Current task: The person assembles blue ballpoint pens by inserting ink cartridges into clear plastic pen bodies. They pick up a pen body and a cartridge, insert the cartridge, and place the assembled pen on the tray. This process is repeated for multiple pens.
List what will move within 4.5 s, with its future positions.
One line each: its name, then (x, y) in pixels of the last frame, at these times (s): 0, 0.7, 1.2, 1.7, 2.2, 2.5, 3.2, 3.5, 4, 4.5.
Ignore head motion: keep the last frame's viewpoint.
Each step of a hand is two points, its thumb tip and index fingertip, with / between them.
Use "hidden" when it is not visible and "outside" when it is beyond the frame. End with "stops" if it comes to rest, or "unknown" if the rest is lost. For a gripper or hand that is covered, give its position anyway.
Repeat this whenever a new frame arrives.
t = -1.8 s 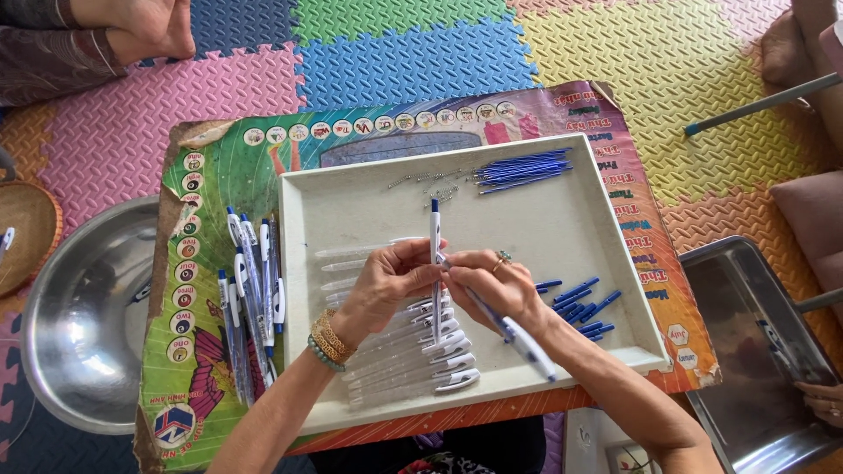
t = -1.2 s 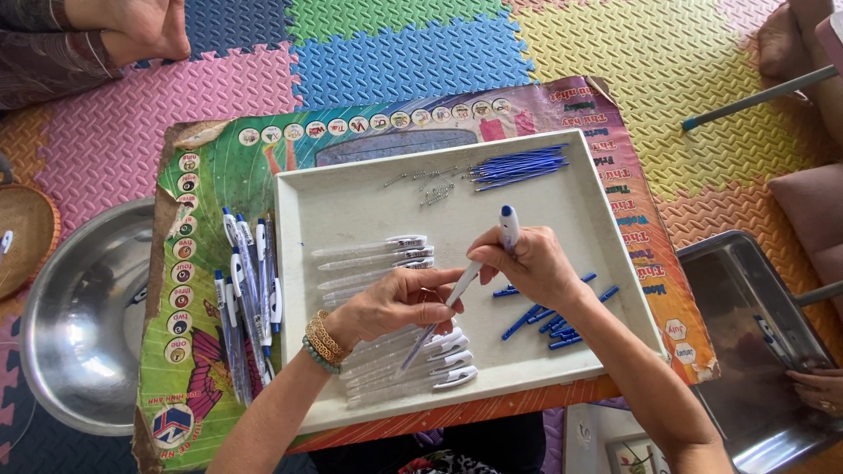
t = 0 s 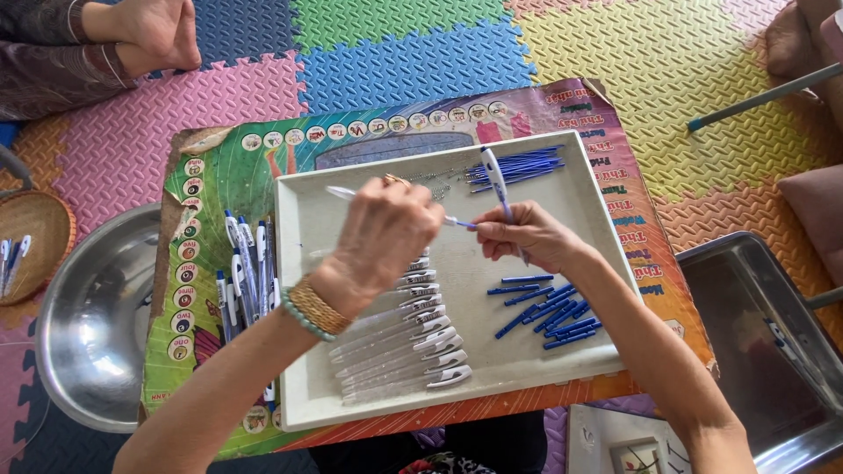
white and blue ballpoint pen: (504, 204) (505, 198) (545, 181) (530, 193) (577, 179) (574, 189) (519, 244) (513, 247) (508, 252) (470, 334)
clear pen body with white clip: (389, 207) (376, 233) (370, 233) stops
clear pen body with white clip: (228, 320) (228, 320) (228, 320) (228, 320) (228, 320) (215, 346) (411, 283) stops
thin blue ink cartridge: (454, 221) (459, 205) (496, 195) (511, 190) stops
blue plastic pen plunger: hidden hidden hidden hidden hidden (193, 283) (404, 212) (416, 216) (422, 220) (422, 222)
left hand: (411, 219)/(421, 224) (377, 239)/(389, 227) (434, 210)/(436, 204) (352, 233)/(356, 219) (248, 299)/(219, 272) (227, 313)/(202, 285) (411, 266)/(420, 226) (421, 281)/(428, 235) (429, 285)/(434, 241) (433, 284)/(435, 243)
right hand: (484, 228)/(472, 226) (511, 203)/(499, 195) (543, 194)/(538, 186) (531, 199)/(525, 189) (549, 187)/(548, 215) (535, 198)/(541, 223) (448, 264)/(452, 252) (441, 263)/(447, 255) (439, 268)/(444, 260) (436, 291)/(433, 297)

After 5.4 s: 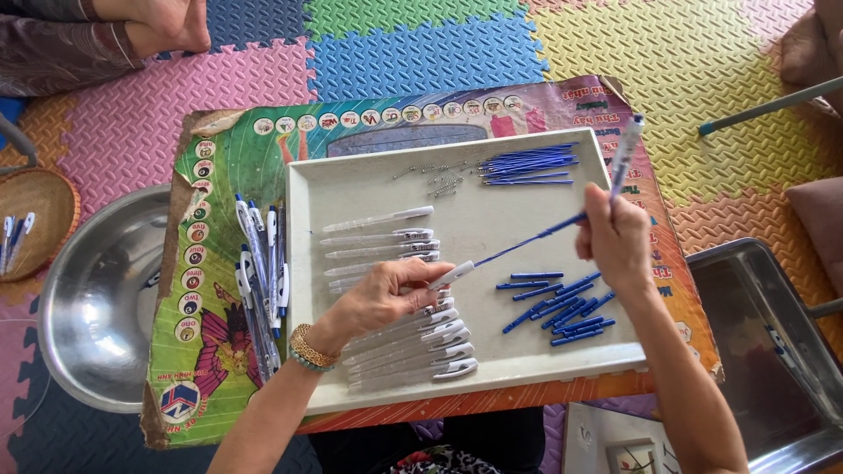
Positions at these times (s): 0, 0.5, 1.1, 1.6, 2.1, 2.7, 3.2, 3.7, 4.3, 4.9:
white and blue ballpoint pen: (619, 171) (621, 219) (592, 244) (572, 226) (503, 190) (480, 216) (511, 176) (528, 161) (535, 197) (540, 197)
clear pen body with white clip: (419, 292) (411, 276) (427, 234) (479, 195) (405, 167) (378, 211) (371, 217) stops
clear pen body with white clip: hidden hidden hidden hidden hidden hidden (256, 260) (254, 253) (289, 234) (200, 174)
thin blue ink cartridge: (504, 252) (517, 267) (488, 222) (520, 210) (497, 208) (508, 198) (513, 196) stops
blue plastic pen plunger: (562, 225) (577, 260) hidden hidden hidden hidden hidden hidden hidden hidden
blue plastic pen plunger: hidden hidden hidden hidden hidden hidden hidden hidden (293, 163) (135, 125)
left hand: (437, 297)/(456, 265) (430, 284)/(444, 259) (442, 241)/(445, 236) (491, 203)/(499, 187) (415, 176)/(421, 178) (386, 215)/(393, 206) (262, 212)/(246, 193) (255, 235)/(241, 207) (301, 202)/(295, 192) (183, 158)/(181, 145)
right hand: (589, 194)/(575, 234) (604, 235)/(598, 274) (596, 256)/(605, 282) (574, 239)/(577, 252) (510, 206)/(520, 221) (491, 222)/(487, 209) (513, 200)/(511, 197) (519, 187)/(513, 216) (508, 204)/(492, 218) (506, 211)/(495, 222)

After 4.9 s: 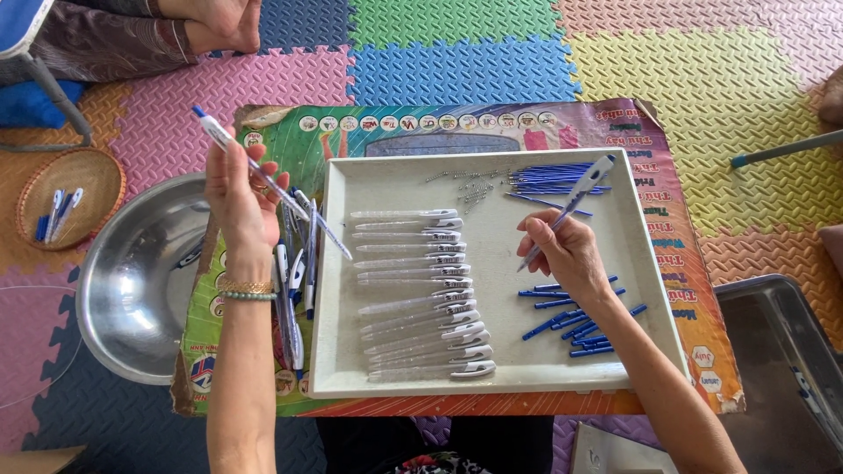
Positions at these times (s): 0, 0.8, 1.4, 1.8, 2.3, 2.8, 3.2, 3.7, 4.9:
white and blue ballpoint pen: (568, 211) (572, 258) (571, 265) (564, 279) (563, 280) (543, 293) (624, 255) (548, 213) (600, 204)
clear pen body with white clip: (250, 163) (470, 254) (472, 260) (470, 263) (472, 276) (467, 292) (455, 272) (473, 229) (425, 172)
blue plastic pen plunger: (199, 113) (485, 195) (487, 198) (482, 203) (504, 229) hidden hidden hidden hidden
left hand: (237, 147)/(236, 135) (479, 255)/(486, 223) (479, 263)/(487, 228) (482, 263)/(485, 233) (478, 281)/(488, 257) (469, 301)/(494, 272) (465, 283)/(486, 260) (479, 228)/(487, 236) (434, 182)/(439, 190)
right hand: (533, 221)/(521, 232) (487, 245)/(501, 239) (492, 247)/(505, 243) (487, 253)/(497, 258) (523, 251)/(517, 256) (527, 267)/(521, 273) (613, 263)/(616, 303) (528, 226)/(508, 224) (603, 216)/(596, 207)

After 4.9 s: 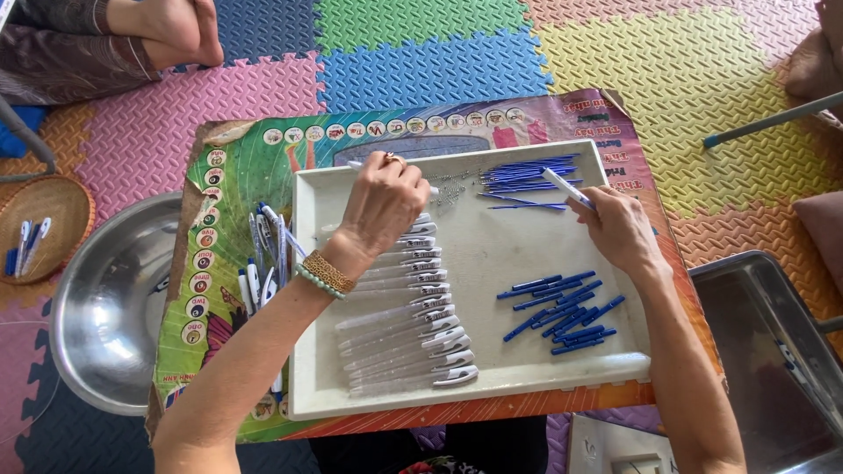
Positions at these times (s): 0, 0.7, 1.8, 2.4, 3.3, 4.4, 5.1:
white and blue ballpoint pen: (576, 195) (527, 217) (548, 204) (641, 230) (541, 255) (537, 274) (519, 234)
clear pen body with white clip: (393, 178) (370, 215) (365, 223) stops
clear pen body with white clip: (249, 305) (249, 305) (250, 330) (352, 263) (434, 270) (441, 280) (441, 320)
blue plastic pen plunger: hidden hidden (238, 266) (332, 179) (455, 204) (441, 211) hidden
left hand: (407, 185)/(413, 193) (386, 216)/(386, 198) (259, 303)/(233, 278) (360, 233)/(358, 189) (441, 263)/(452, 232) (451, 273)/(456, 243) (455, 318)/(475, 289)
right hand: (579, 206)/(572, 198) (547, 224)/(538, 215) (545, 210)/(536, 200) (611, 210)/(558, 227) (464, 254)/(468, 244) (458, 263)/(465, 258) (486, 256)/(473, 260)

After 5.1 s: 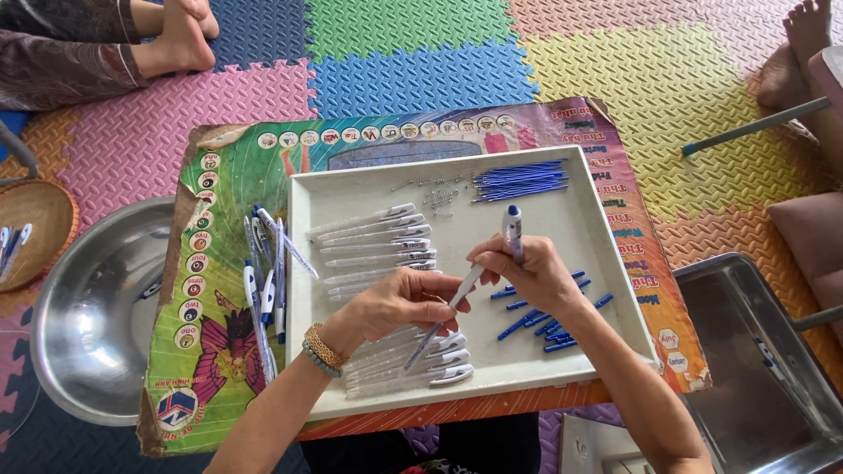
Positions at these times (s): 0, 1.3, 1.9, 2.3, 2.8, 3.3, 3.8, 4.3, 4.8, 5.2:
white and blue ballpoint pen: (514, 234) (526, 208) (550, 190) (513, 216) (518, 216) (522, 216) (427, 289) (492, 257) (543, 264) (540, 263)
clear pen body with white clip: (441, 316) (411, 221) (366, 204) (364, 210) stops
clear pen body with white clip: hidden hidden hidden hidden (257, 322) (255, 316) (383, 257) (433, 251) (437, 269) (439, 275)
thin blue ink cartridge: hidden (472, 232) (516, 207) (510, 199) (513, 201) (517, 203) stops
blue plastic pen plunger: hidden hidden hidden hidden hidden hidden (352, 206) (427, 193) (439, 205) (444, 211)
left hand: (452, 317)/(471, 288) (426, 234)/(436, 235) (370, 210)/(387, 205) (356, 207)/(372, 199) (261, 271)/(245, 250) (262, 262)/(251, 247) (372, 212)/(356, 183) (438, 254)/(444, 224) (444, 271)/(450, 240) (451, 279)/(455, 244)
right hand: (482, 255)/(470, 260) (505, 232)/(495, 233) (550, 208)/(543, 204) (534, 223)/(517, 211) (527, 224)/(515, 212) (528, 225)/(517, 211) (426, 305)/(420, 297) (460, 260)/(451, 281) (462, 259)/(466, 248) (457, 260)/(461, 253)

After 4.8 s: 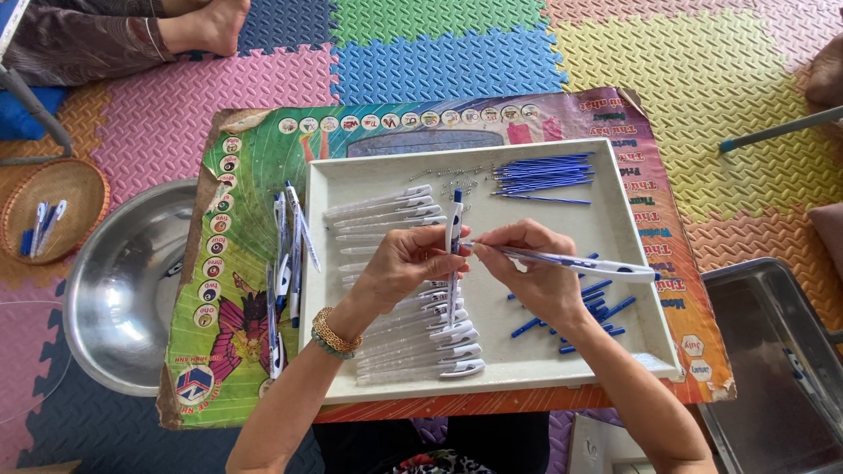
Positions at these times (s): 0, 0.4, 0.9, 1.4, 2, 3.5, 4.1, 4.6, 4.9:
white and blue ballpoint pen: (564, 261) (560, 260) (560, 265) (552, 288) (547, 242) (675, 221) (583, 237) (517, 210) (540, 197)
clear pen body with white clip: (453, 261) (456, 267) (456, 270) (456, 270) (451, 303) (477, 239) (436, 163) (388, 184) (377, 186)
thin blue ink cartridge: hidden hidden hidden hidden hidden (536, 232) (517, 228) (519, 217) (531, 194)
blue plastic pen plunger: (458, 196) (463, 202) (462, 203) (457, 204) hidden (621, 251) hidden hidden hidden
left hand: (461, 264)/(468, 232) (467, 272)/(473, 236) (466, 270)/(474, 241) (469, 268)/(468, 243) (466, 309)/(482, 284) (500, 235)/(502, 238) (446, 176)/(449, 177) (390, 187)/(407, 181) (377, 190)/(393, 183)
right hand: (480, 252)/(484, 241) (474, 253)/(479, 245) (476, 252)/(482, 246) (469, 260)/(473, 261) (501, 249)/(485, 249) (647, 236)/(644, 270) (582, 253)/(581, 252) (535, 218)/(532, 209) (560, 206)/(551, 194)

